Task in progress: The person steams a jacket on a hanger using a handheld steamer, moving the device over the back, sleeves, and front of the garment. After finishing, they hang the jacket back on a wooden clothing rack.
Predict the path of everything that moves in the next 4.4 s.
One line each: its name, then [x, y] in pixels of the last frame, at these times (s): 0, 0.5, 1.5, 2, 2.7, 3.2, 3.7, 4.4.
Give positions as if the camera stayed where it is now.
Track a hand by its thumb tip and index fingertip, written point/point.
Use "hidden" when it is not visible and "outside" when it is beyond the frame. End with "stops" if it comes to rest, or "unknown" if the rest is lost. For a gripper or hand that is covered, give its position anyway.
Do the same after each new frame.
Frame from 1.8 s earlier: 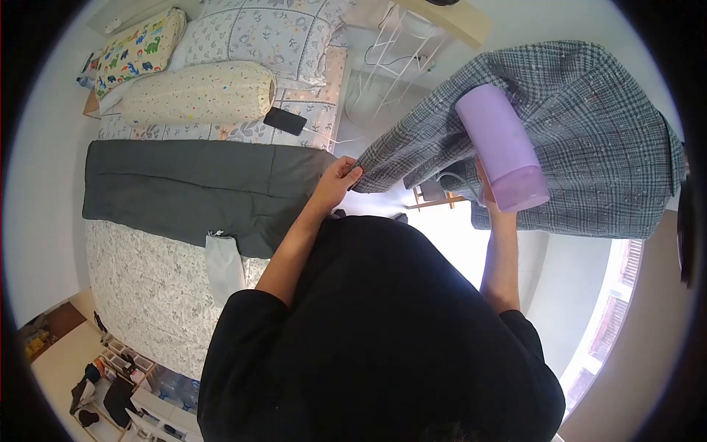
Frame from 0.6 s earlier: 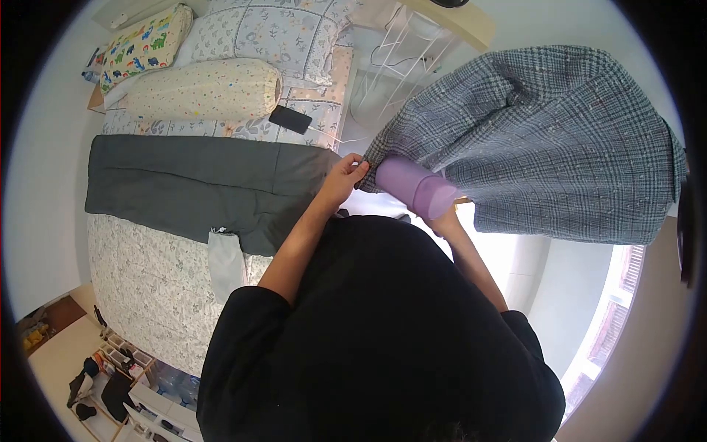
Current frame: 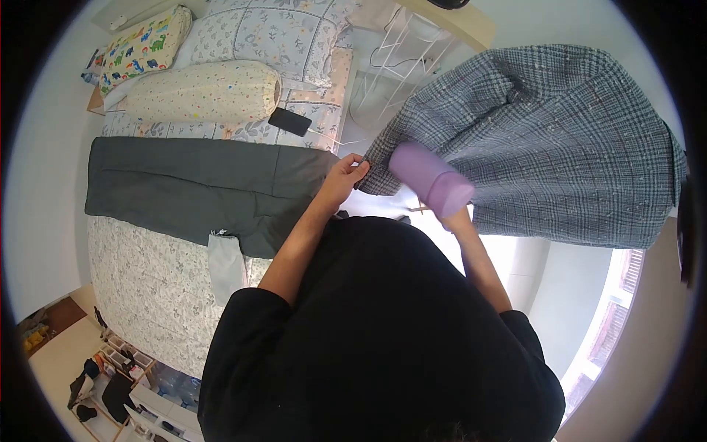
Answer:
purple handheld steamer: [431, 179] [469, 160] [524, 177] [523, 169] [632, 217] [520, 199] [594, 196] [631, 197]
gray plaid jacket on a hanger: [555, 149] [556, 148] [577, 149] [577, 145] [559, 141] [563, 144] [555, 140] [556, 139]
right hand: [426, 197]/[429, 183] [449, 192]/[451, 176] [499, 193]/[505, 182] [503, 184]/[512, 173] [611, 198]/[610, 196] [507, 203]/[514, 198] [570, 190]/[576, 186] [605, 180]/[606, 179]

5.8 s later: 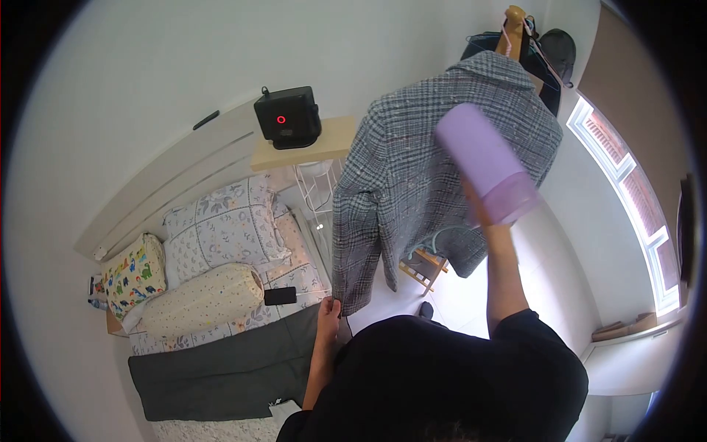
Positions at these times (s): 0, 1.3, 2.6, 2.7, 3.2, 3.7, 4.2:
purple handheld steamer: [486, 162] [476, 198] [471, 211] [455, 227] [465, 220] [456, 215] [430, 246]
gray plaid jacket on a hanger: [447, 164] [451, 159] [447, 157] [446, 159] [446, 158] [437, 161] [427, 166]
left hand: [337, 300]/[338, 298] [341, 299]/[342, 298] [341, 297]/[343, 297] [341, 297]/[344, 297] [343, 300]/[346, 301] [351, 308]/[353, 310] [361, 316]/[365, 317]
right hand: [465, 188]/[467, 173] [460, 222]/[462, 208] [459, 235]/[459, 224] [444, 245]/[445, 232] [455, 241]/[457, 229] [450, 231]/[452, 220] [430, 259]/[432, 249]

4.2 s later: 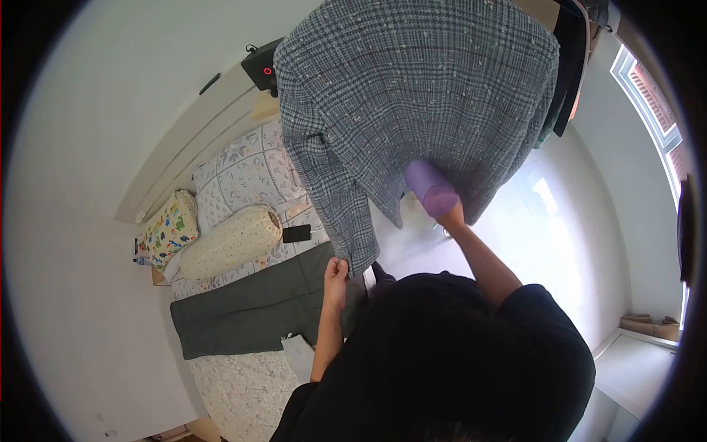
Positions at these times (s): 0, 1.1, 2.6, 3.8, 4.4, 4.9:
purple handheld steamer: [432, 188] [418, 181] [434, 201] [512, 107] [569, 160] [589, 171]
gray plaid jacket on a hanger: [418, 99] [417, 94] [423, 105] [421, 90] [431, 98] [432, 90]
left hand: [343, 260]/[347, 261] [348, 258]/[350, 259] [342, 260]/[346, 260] [344, 255]/[345, 257] [284, 81]/[263, 59] [307, 57]/[298, 54]
right hand: [430, 202]/[434, 191] [416, 200]/[417, 183] [430, 211]/[433, 202] [479, 117]/[486, 113] [541, 169]/[551, 168] [562, 170]/[562, 175]

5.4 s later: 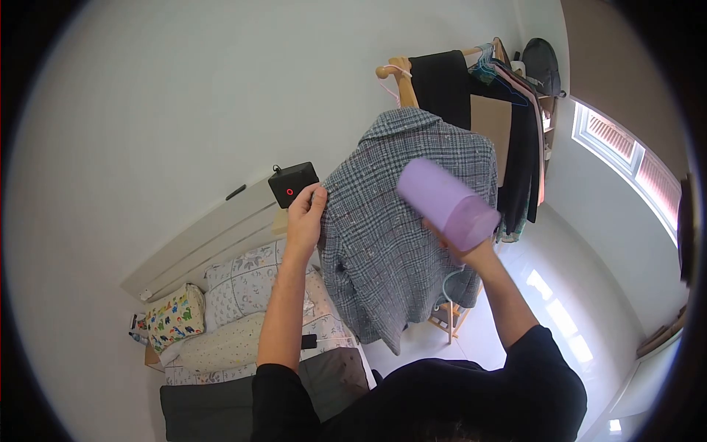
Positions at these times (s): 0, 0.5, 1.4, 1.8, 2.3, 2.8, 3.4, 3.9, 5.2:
purple handheld steamer: [446, 203] [443, 168] [437, 205] [451, 204] [460, 232] [508, 194] [439, 295] [513, 218] [453, 288]
left hand: [323, 189]/[329, 186] [320, 208]/[326, 198] [320, 208]/[326, 196] [319, 209]/[326, 198] [353, 253]/[348, 245] [367, 312]/[363, 313] [361, 311]/[358, 302] stops
right hand: [434, 228]/[440, 217] [435, 206]/[428, 185] [431, 224]/[430, 205] [450, 227]/[445, 210] [459, 251]/[461, 234] [489, 214]/[492, 216] [439, 305]/[437, 290] [496, 236]/[496, 236] [451, 305]/[451, 293]

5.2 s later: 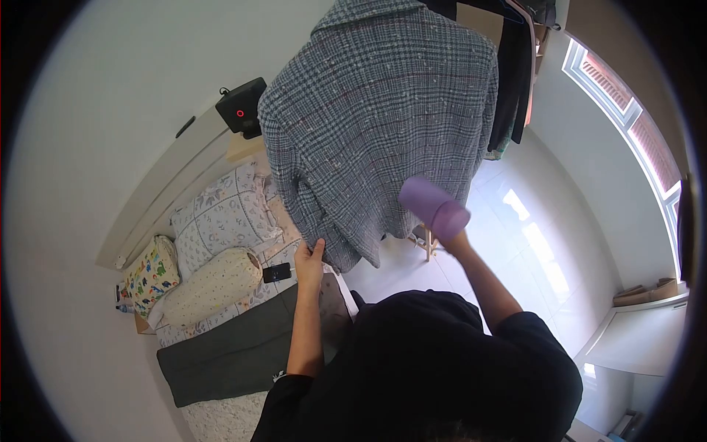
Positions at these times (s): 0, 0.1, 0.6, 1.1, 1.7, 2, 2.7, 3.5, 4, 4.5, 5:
purple handheld steamer: [433, 207] [424, 219] [506, 140] [434, 223] [478, 177] [442, 215] [470, 189] [466, 170] [379, 213] [404, 190] [420, 147]
gray plaid jacket on a hanger: [381, 122] [380, 119] [379, 126] [383, 124] [382, 129] [374, 127] [376, 140] [371, 144] [372, 135] [375, 122] [378, 116]
left hand: [321, 239]/[321, 231] [321, 238]/[321, 231] [320, 239]/[319, 232] [319, 237]/[320, 233] [321, 236]/[321, 233] [321, 235]/[322, 233] [322, 237]/[324, 239] [314, 235]/[315, 233] [308, 223]/[308, 219] [292, 199]/[294, 197] [283, 195]/[286, 193]
right hand: [431, 226]/[431, 213] [423, 234]/[424, 219] [486, 161]/[484, 156] [437, 232]/[437, 222] [468, 199]/[469, 198] [439, 227]/[446, 226] [459, 205]/[462, 207] [450, 184]/[453, 197] [373, 231]/[372, 224] [389, 203]/[392, 211] [397, 160]/[399, 160]

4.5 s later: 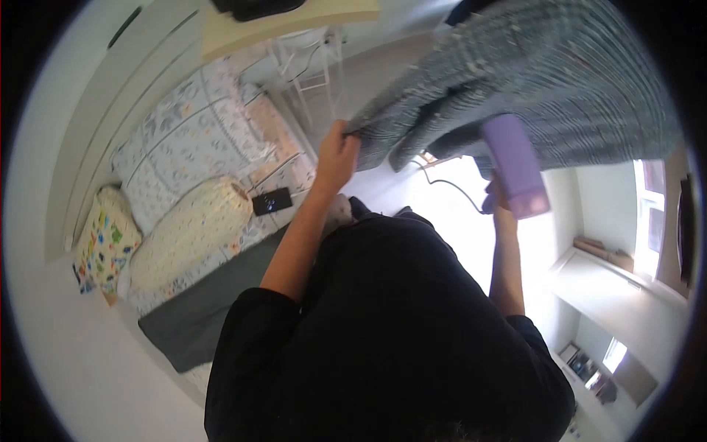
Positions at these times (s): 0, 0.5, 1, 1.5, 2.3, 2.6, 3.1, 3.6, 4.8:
purple handheld steamer: [515, 165] [578, 160] [521, 174] [618, 132] [597, 110] [505, 170] [601, 148] [474, 192] [555, 169]
gray plaid jacket on a hanger: [536, 88] [522, 68] [592, 97] [588, 109] [602, 136] [599, 133] [599, 135] [603, 134] [572, 116]
left hand: [355, 136]/[356, 130] [340, 129]/[342, 124] [508, 76]/[487, 45] [520, 91]/[506, 74] [541, 135]/[528, 102] [532, 131]/[519, 104] [539, 138]/[526, 111] [543, 137]/[532, 115] [508, 68]/[498, 57]
right hand: [493, 172]/[491, 179] [549, 154]/[545, 150] [540, 163]/[547, 150] [595, 146]/[595, 140] [571, 138]/[582, 117] [501, 193]/[504, 174] [574, 172]/[577, 152] [472, 204]/[473, 188] [543, 182]/[546, 172]

